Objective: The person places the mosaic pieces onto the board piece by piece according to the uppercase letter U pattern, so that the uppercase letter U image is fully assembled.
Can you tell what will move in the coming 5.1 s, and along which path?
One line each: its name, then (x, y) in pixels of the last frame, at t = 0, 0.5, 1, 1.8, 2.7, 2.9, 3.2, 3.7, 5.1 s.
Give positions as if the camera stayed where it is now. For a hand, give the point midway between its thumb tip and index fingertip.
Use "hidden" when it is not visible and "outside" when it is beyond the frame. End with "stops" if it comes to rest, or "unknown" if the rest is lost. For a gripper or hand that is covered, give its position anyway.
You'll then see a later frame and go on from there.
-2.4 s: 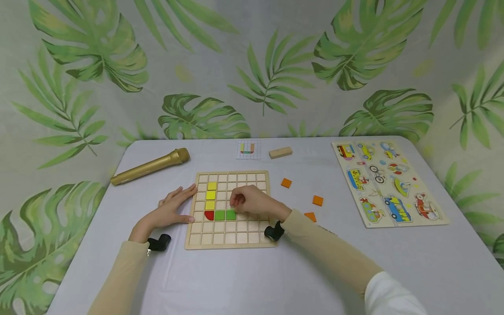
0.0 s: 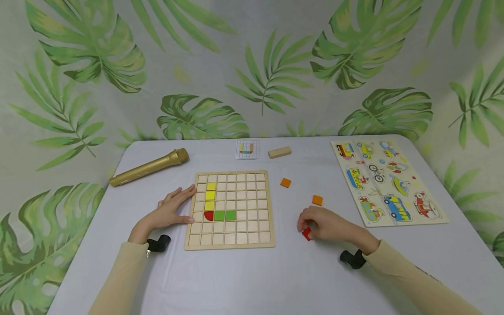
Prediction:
red quarter-circle tile: (306, 234) (308, 232) (303, 232) (264, 215) (239, 215) stops
right hand: (307, 232) (308, 233) (305, 230) (267, 213) (242, 212) (242, 212) (243, 211) (260, 200) (312, 207)

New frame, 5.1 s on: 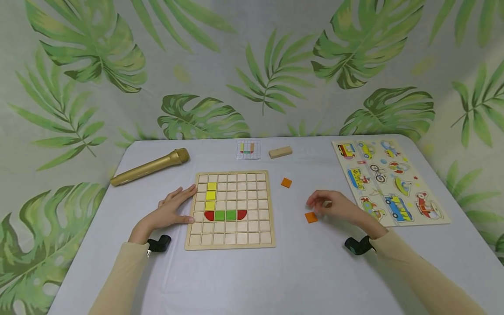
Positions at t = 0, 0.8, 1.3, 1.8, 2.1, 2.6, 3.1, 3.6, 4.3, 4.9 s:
orange square tile: (311, 217) (312, 218) (301, 212) (272, 204) (257, 203) (242, 205) stops
right hand: (313, 208) (313, 215) (302, 207) (274, 200) (258, 199) (243, 200) (244, 201) (260, 194) (311, 186) (323, 190)

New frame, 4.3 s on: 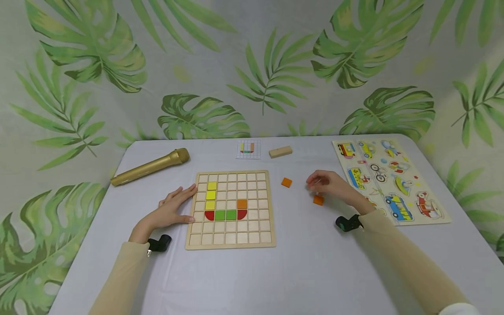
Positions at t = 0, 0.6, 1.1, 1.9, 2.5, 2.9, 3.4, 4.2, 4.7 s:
orange square tile: (318, 200) (318, 200) (318, 200) (311, 199) (270, 191) (250, 193) (242, 195) stops
right hand: (311, 185) (323, 189) (319, 198) (313, 195) (272, 188) (252, 189) (243, 191) (251, 185) (273, 174)

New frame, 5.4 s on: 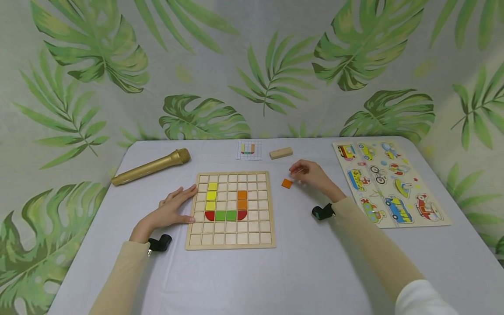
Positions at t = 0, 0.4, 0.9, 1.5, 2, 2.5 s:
orange square tile: (287, 184) (287, 183) (285, 183) (269, 181) (246, 183) (242, 186)
right hand: (294, 173) (291, 179) (288, 182) (270, 177) (248, 180) (245, 183)

